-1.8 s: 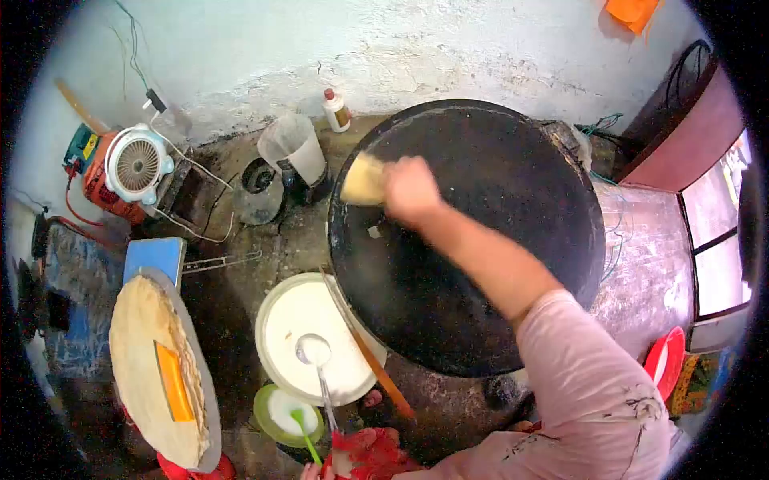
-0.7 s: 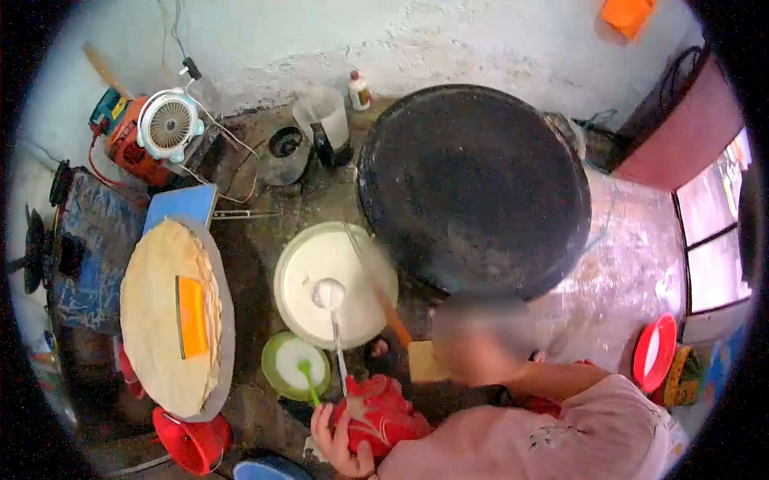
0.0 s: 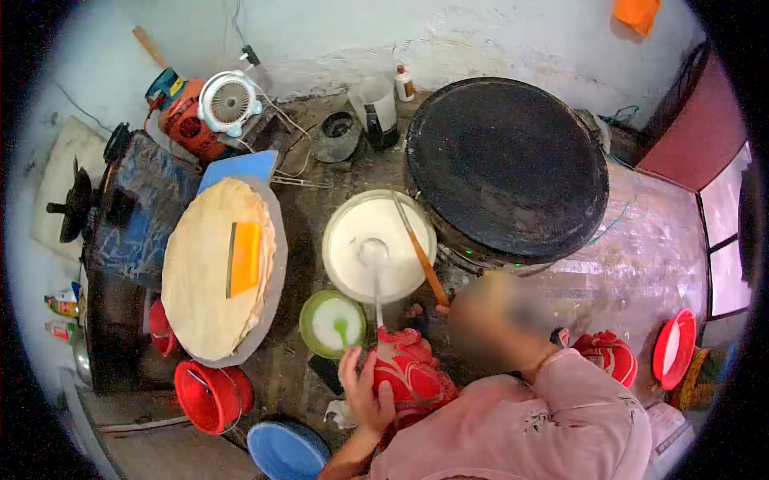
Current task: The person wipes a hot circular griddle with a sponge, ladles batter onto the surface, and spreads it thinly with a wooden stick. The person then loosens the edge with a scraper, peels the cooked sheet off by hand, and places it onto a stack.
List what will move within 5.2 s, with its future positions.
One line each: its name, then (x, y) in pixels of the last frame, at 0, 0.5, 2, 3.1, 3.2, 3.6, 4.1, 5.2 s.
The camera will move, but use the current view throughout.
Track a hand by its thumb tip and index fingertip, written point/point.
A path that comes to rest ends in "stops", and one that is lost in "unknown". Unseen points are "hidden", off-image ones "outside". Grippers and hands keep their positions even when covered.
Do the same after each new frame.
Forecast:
long wooden spreading stick: (419, 250) (492, 159) (378, 310) (359, 313) (365, 312) (382, 313) (365, 308) (471, 238)
metal ladle: (377, 283) (377, 283) (377, 283) (377, 283) (377, 283) (377, 283) (377, 283) (388, 268)
green plastic spoon: (345, 337) (345, 337) hidden (325, 338) (314, 342) (305, 345) hidden (376, 323)
left hand: (385, 379)/(372, 355) (382, 384)/(372, 360) (360, 357)/(348, 354) (356, 362)/(358, 363) (348, 359)/(351, 361) (337, 366)/(336, 370) (348, 360)/(346, 361) (380, 291)/(377, 299)
right hand: (444, 301)/(448, 299) (517, 230)/(520, 203) (427, 327)/(419, 309) (384, 315)/(372, 309) (389, 311)/(379, 306) (394, 317)/(382, 316) (415, 310)/(392, 305) (545, 298)/(537, 279)

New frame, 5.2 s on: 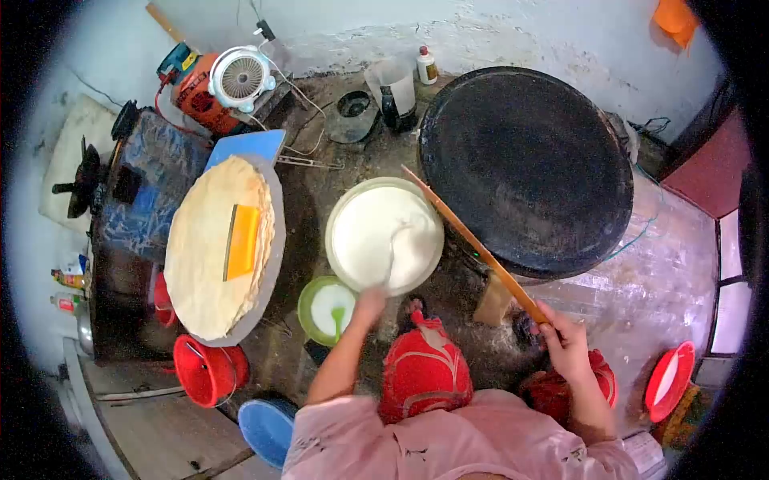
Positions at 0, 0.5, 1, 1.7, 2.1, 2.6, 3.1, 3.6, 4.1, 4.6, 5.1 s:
long wooden spreading stick: (477, 247) (490, 251) (484, 265) (483, 270) (477, 275) (479, 274) (478, 272) (484, 263) (474, 268) (473, 245) (495, 225)
metal ladle: (390, 262) (359, 266) (359, 242) (359, 257) (365, 267) (381, 257) (385, 274) (384, 277) (376, 278) (367, 278) (322, 254)
left hand: (378, 286)/(375, 293) (351, 290)/(346, 294) (354, 270)/(351, 273) (347, 293)/(343, 296) (360, 305)/(358, 307) (368, 291)/(368, 295) (374, 308)/(376, 313) (367, 303)/(363, 304) (368, 305)/(367, 310) (350, 304)/(368, 307) (311, 303)/(333, 298)
right hand: (545, 326)/(540, 305) (550, 335)/(549, 313) (546, 340)/(545, 316) (543, 340)/(543, 319) (539, 344)/(538, 321) (537, 343)/(537, 318) (535, 342)/(535, 318) (540, 338)/(542, 314) (532, 340)/(533, 316) (542, 328)/(536, 313) (554, 331)/(557, 311)

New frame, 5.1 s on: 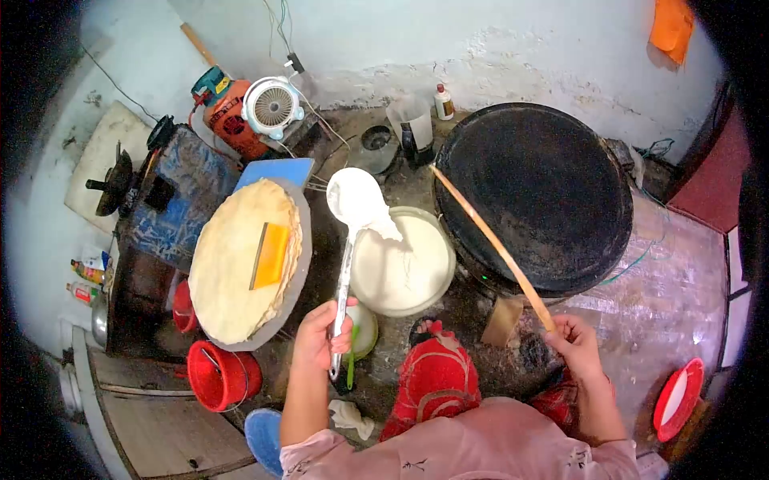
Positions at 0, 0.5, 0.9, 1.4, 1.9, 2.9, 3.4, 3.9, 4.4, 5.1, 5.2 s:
long wooden spreading stick: (495, 244) (519, 273) (525, 257) (537, 212) (509, 198) (513, 189) (495, 176) (509, 162) (497, 174) (513, 167) (549, 150)
metal ladle: (346, 264) (384, 307) (355, 235) (446, 180) (457, 204) (445, 124) (399, 242) (395, 284) stops
left hand: (334, 303)/(354, 301) (377, 323)/(388, 324) (345, 271)/(364, 268) (443, 200)/(452, 204) (465, 225)/(464, 218) (437, 144)/(460, 133) (391, 269)/(409, 260) (387, 305)/(401, 298) stops
right hand: (548, 337)/(551, 320) (571, 345)/(572, 336) (577, 320)/(578, 297) (581, 275)/(580, 251) (550, 246)/(546, 226) (544, 219)/(532, 199) (528, 217)/(522, 201) (537, 205)/(533, 186) (529, 203)/(523, 190) (544, 203)/(541, 184) (558, 197)/(558, 177)

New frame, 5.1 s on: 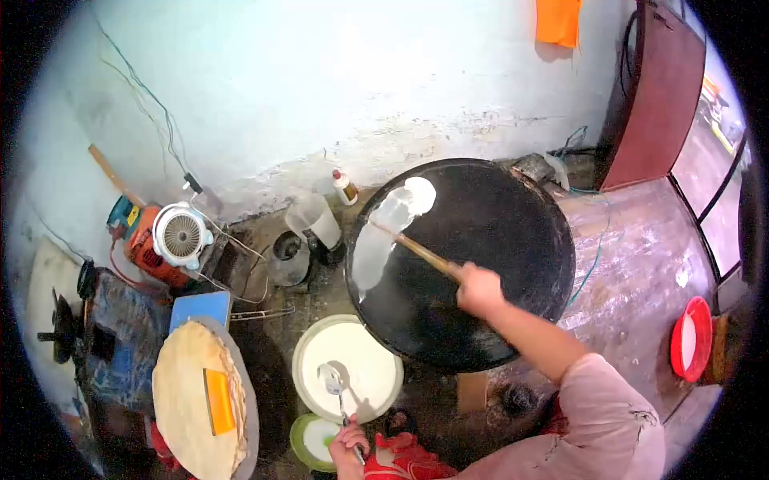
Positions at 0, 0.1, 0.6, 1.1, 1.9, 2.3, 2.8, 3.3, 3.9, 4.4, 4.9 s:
long wooden spreading stick: (423, 252) (457, 216) (430, 245) (481, 204) (511, 193) (534, 194) (528, 206) (520, 220) (519, 230) (456, 274) (443, 279)
metal ladle: (341, 406) (343, 407) (340, 407) (340, 406) (333, 414) (313, 419) (340, 418) (338, 420) (336, 423) (336, 427) (332, 432)
left hand: (345, 428)/(351, 418) (345, 428)/(352, 418) (342, 427)/(341, 432) (341, 433)/(337, 440) (345, 436)/(338, 436) (324, 449)/(318, 452) (342, 440)/(341, 447) (341, 442)/(354, 430) (336, 445)/(355, 434) (339, 448)/(354, 438) (335, 453)/(350, 444)
right hand: (468, 276)/(460, 257) (482, 262)/(475, 241) (478, 275)/(474, 251) (492, 250)/(495, 227) (534, 269)/(539, 250) (549, 231)/(547, 217) (536, 228)/(531, 223) (535, 249)/(530, 241) (535, 267)/(532, 259) (494, 288)/(488, 280) (481, 307)/(475, 298)

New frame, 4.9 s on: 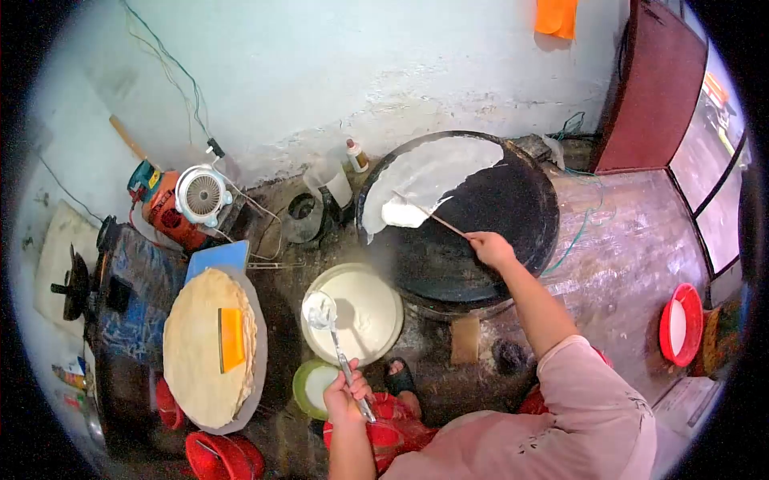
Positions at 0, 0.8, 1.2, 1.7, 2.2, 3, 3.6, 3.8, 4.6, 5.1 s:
long wooden spreading stick: (440, 220) (444, 267) (444, 269) (400, 286) (389, 288) (443, 301) (475, 289) (492, 291) (531, 285) (558, 242)
metal ladle: (338, 349) (336, 363) (329, 368) (322, 370) (324, 371) (334, 370) (344, 366) (346, 366) (367, 345) (380, 331)
left hand: (338, 370)/(353, 361) (335, 379)/(349, 371) (329, 387)/(343, 379) (324, 391)/(337, 383) (325, 392)/(339, 384) (333, 390)/(349, 384) (341, 384)/(358, 377) (344, 384)/(360, 376) (362, 364)/(381, 358) (376, 349)/(392, 340)
right hand: (471, 245)/(467, 238) (479, 287)/(474, 281) (460, 329)/(464, 313) (401, 336)/(410, 305) (407, 343)/(412, 313) (457, 347)/(458, 316) (489, 331)/(492, 312) (511, 333)/(507, 311) (560, 307)/(552, 288) (583, 266)/(574, 249)

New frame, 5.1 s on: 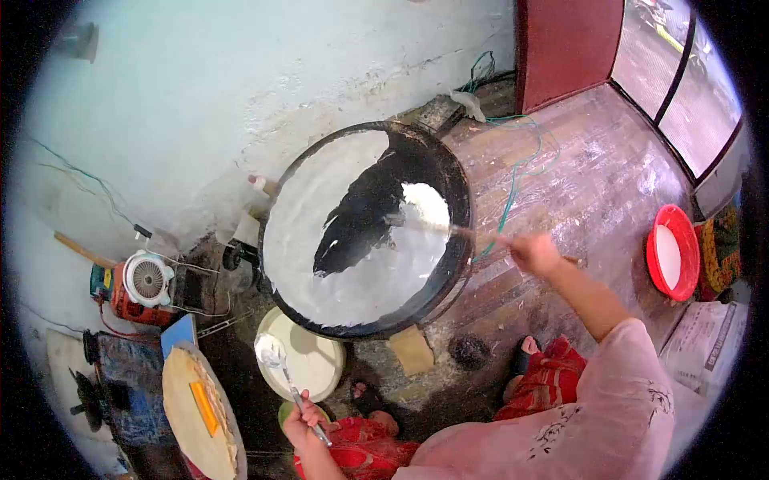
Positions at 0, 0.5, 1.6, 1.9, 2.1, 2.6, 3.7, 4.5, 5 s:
long wooden spreading stick: (469, 234) (456, 172) (429, 161) (418, 186) (409, 187) (378, 224) (342, 303) (365, 300) (417, 233)
metal ladle: (291, 386) (292, 374) (287, 369) (285, 375) (283, 383) (280, 396) (278, 406) stops
left hand: (292, 403)/(304, 393) (293, 391)/(304, 382) (292, 390)/(302, 378) (288, 396)/(298, 385) (287, 403)/(298, 393) (285, 413)/(294, 403) (284, 422)/(293, 413) stops
right hand: (511, 253)/(492, 237) (491, 185)/(471, 175) (451, 170)/(442, 163) (445, 189)/(437, 184) (432, 201)/(423, 195) (412, 234)/(407, 228) (393, 319)/(373, 305) (417, 312)/(400, 295) (449, 270)/(441, 250)

